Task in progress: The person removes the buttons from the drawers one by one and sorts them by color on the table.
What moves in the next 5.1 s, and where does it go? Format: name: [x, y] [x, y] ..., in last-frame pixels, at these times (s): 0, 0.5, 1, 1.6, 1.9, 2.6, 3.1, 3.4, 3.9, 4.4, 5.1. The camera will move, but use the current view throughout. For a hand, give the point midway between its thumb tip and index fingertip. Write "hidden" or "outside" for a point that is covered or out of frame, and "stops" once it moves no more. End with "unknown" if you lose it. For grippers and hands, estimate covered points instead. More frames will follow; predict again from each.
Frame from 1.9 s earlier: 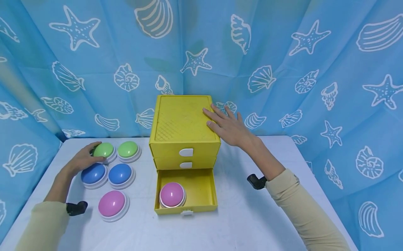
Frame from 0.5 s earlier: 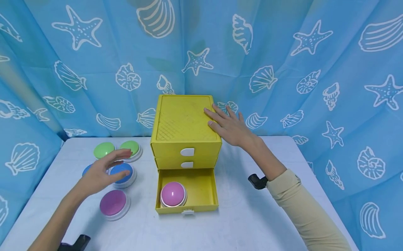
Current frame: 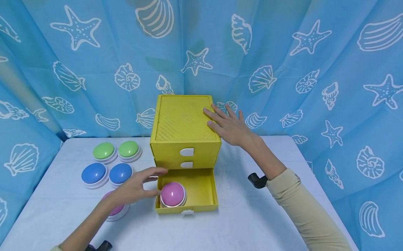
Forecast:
pink round button with white base: [173, 195] [173, 195] [173, 195] [176, 195] [176, 190] [154, 183] [129, 187] [111, 191] [88, 196] [81, 199] [82, 202]
left hand: [170, 179] [180, 188] [179, 192] [181, 191] [182, 186] [161, 179] [139, 182] [121, 186] [100, 191] [93, 193] [94, 196]

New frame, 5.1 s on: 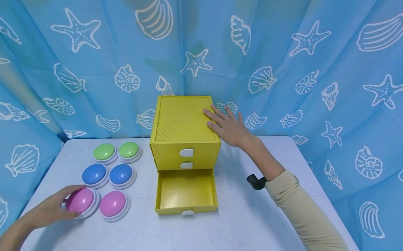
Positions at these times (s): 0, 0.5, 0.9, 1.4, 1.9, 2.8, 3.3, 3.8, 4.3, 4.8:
left hand: [94, 197] [97, 197] [98, 197] [95, 189] [112, 188] [168, 212] [184, 217] [189, 214] [187, 208] [187, 200]

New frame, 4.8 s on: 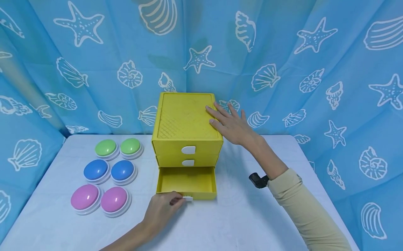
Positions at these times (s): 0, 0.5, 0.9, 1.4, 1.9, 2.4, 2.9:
yellow drawer with white handle: [187, 184] [187, 180] [187, 177] [187, 173] stops
left hand: [188, 197] [189, 188] [188, 182] [189, 175] stops

